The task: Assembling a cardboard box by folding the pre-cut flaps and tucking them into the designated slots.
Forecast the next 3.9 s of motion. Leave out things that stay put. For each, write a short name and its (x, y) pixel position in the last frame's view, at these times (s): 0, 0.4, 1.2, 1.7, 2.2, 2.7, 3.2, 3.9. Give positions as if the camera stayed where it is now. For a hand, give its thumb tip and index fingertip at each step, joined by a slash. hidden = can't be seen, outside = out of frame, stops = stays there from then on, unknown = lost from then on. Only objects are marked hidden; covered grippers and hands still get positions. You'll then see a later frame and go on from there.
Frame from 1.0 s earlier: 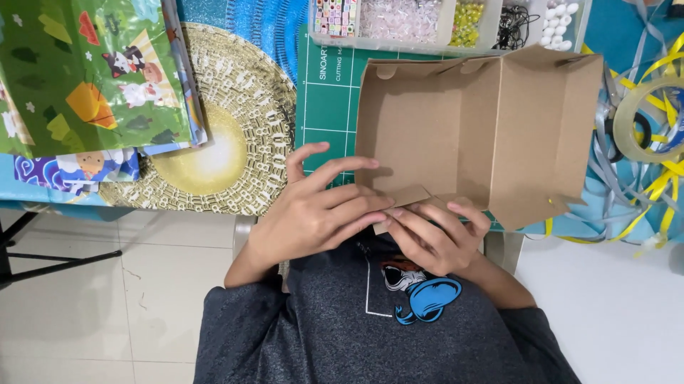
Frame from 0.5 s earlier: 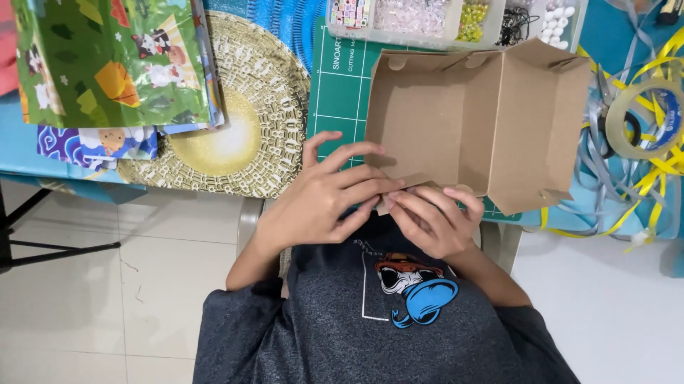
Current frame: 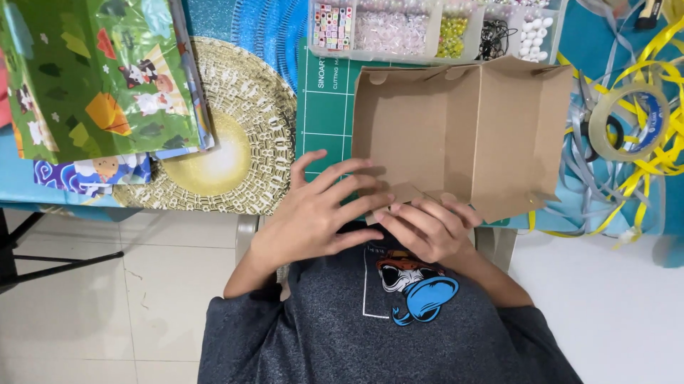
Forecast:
brown cardboard clamshell box: (462, 139) (462, 140) (404, 136) (400, 137) (406, 125) (404, 123) (413, 126) (411, 126)
left hand: (386, 233)/(391, 197) (389, 204)/(390, 196) (484, 237)/(475, 202) (473, 225)/(472, 223) (495, 217)/(486, 215) (498, 206)/(505, 200) (508, 212)/(515, 190) (505, 220)/(509, 209)
right hand: (383, 214)/(381, 214) (414, 218)/(408, 220) (473, 233)/(498, 206) (487, 216)/(485, 211) (496, 201)/(504, 196) (495, 208)/(504, 198) (490, 206)/(493, 218) (497, 201)/(499, 209)

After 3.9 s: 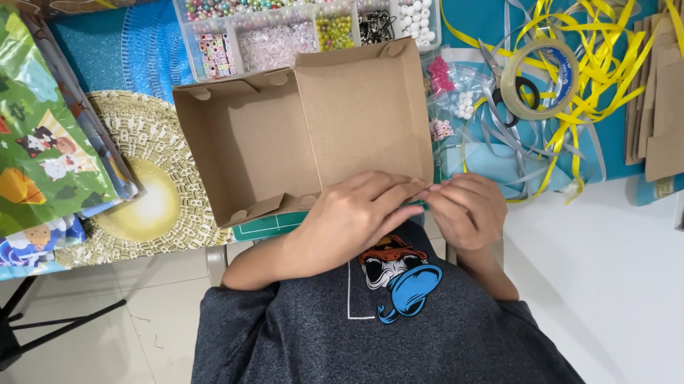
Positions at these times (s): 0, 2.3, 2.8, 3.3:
brown cardboard clamshell box: (306, 132) (313, 93) stops
left hand: (418, 204)/(421, 192) (223, 145)/(217, 134) (216, 145)/(214, 134) (201, 138)/(198, 132)

